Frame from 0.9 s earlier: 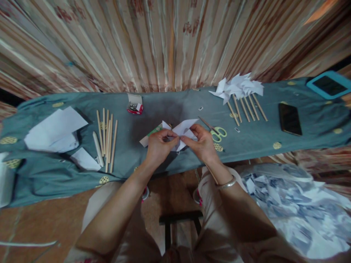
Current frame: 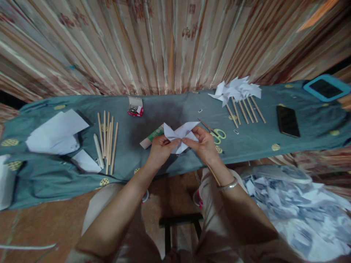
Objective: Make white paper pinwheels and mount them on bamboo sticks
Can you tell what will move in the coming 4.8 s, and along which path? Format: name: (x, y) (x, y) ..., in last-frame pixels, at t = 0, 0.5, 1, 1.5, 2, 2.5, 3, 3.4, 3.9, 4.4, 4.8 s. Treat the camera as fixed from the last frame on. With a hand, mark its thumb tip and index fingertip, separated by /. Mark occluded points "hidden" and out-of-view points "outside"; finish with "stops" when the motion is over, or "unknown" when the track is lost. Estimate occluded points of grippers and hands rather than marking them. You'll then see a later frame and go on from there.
white paper pinwheel: (180, 137) (179, 136) (175, 134) (175, 133) (175, 133) (174, 131) (174, 130) (176, 130) stops
left hand: (183, 140)/(179, 141) (180, 140)/(178, 141) (177, 137)/(175, 137) (178, 136)/(175, 136) (177, 136)/(174, 135) (176, 133)/(174, 133) (176, 132)/(173, 133) (179, 134)/(176, 133) stops
right hand: (181, 139)/(186, 132) (181, 138)/(184, 132) (185, 133)/(182, 136) (184, 133)/(181, 134) (182, 135)/(181, 132) (181, 138)/(182, 137) (180, 139)/(180, 137) (182, 137)/(182, 139) stops

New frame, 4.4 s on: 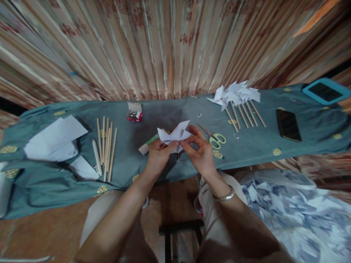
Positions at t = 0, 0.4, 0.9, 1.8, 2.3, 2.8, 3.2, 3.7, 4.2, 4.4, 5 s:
white paper pinwheel: (176, 136) (176, 136) (172, 136) (171, 148) (175, 151) (174, 152) (162, 150) (155, 145) (138, 133) (119, 126) (100, 123)
left hand: (179, 142)/(178, 140) (179, 141)/(177, 141) (176, 137)/(173, 138) (176, 153)/(172, 153) (177, 154)/(178, 154) (175, 156)/(174, 158) (164, 155)/(165, 154) (156, 149)/(159, 146) (137, 137)/(139, 136) (123, 130)/(123, 129) (106, 125)/(103, 129)
right hand: (180, 142)/(182, 145) (181, 141)/(183, 144) (180, 141)/(182, 142) (173, 154)/(180, 136) (172, 158)/(182, 141) (170, 158)/(179, 145) (160, 158)/(172, 142) (159, 155)/(168, 142) (171, 141)/(173, 140) (162, 149)/(164, 150) (165, 160)/(162, 161)

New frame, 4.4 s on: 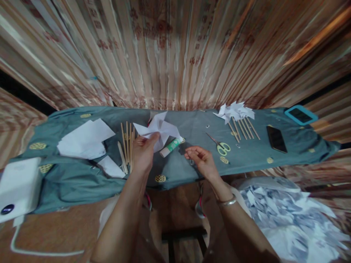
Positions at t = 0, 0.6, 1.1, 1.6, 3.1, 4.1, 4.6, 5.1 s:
white paper pinwheel: (157, 130) (139, 127) (129, 124) (112, 128) (113, 130) (129, 129) (162, 132) (176, 134)
small metal thumbtack: hidden hidden hidden hidden hidden (163, 134) (179, 140) (192, 145)
left hand: (161, 134)/(159, 132) (144, 129)/(140, 132) (133, 126)/(127, 129) (117, 129)/(113, 134) (117, 132)/(117, 133) (132, 131)/(132, 131) (167, 134)/(162, 133) (178, 135)/(175, 134)
right hand: (187, 151)/(186, 152) (182, 162)/(179, 163) (182, 162)/(178, 163) (182, 161)/(177, 162) (154, 125)/(153, 125) (165, 128)/(166, 131) (192, 151)/(188, 151) (195, 147)/(191, 147)

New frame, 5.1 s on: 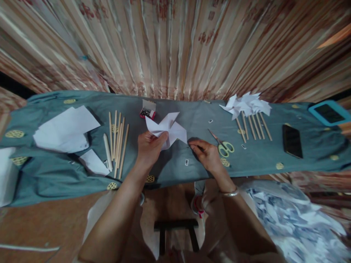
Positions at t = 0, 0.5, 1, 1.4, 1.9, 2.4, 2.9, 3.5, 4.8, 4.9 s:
white paper pinwheel: (167, 131) (169, 131) (179, 136) (182, 140) stops
left hand: (169, 133)/(167, 131) (171, 134)/(169, 133) (179, 141)/(181, 137) (186, 144)/(184, 143) stops
right hand: (192, 146)/(187, 145) (188, 152)/(185, 153) (192, 147)/(191, 148) (188, 147)/(186, 147) stops

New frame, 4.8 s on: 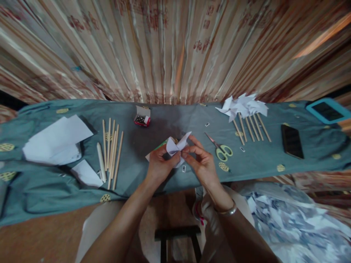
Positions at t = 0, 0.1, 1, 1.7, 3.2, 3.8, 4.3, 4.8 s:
right hand: (182, 155)/(183, 154) (182, 154)/(183, 154) (184, 153)/(189, 136) (184, 152)/(186, 144) (182, 152)/(183, 150) stops

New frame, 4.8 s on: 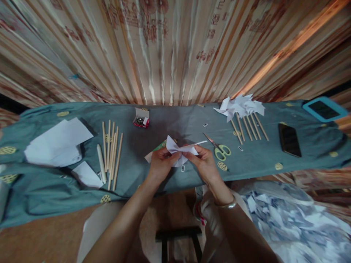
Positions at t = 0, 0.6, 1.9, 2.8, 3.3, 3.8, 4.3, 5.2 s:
white paper pinwheel: (182, 151) (183, 152) (171, 158) (166, 160) (161, 161) (156, 158) (171, 155) (184, 190)
bamboo stick: (118, 161) (118, 161) (118, 161) (118, 161) (118, 161) (118, 161) (119, 162) (150, 189)
small metal thumbtack: hidden hidden (172, 161) (166, 164) (162, 164) hidden hidden hidden
left hand: (182, 154)/(181, 151) (187, 155)/(181, 154) (175, 163)/(173, 160) (169, 166)/(167, 163) (163, 166)/(163, 164) (156, 163)/(158, 162) (122, 151)/(124, 143) (171, 190)/(172, 188)
right hand: (182, 153)/(182, 149) (182, 157)/(181, 152) (170, 163)/(170, 158) (165, 166)/(166, 159) (158, 167)/(161, 161) (152, 166)/(155, 157) (171, 160)/(171, 152) (188, 193)/(186, 187)

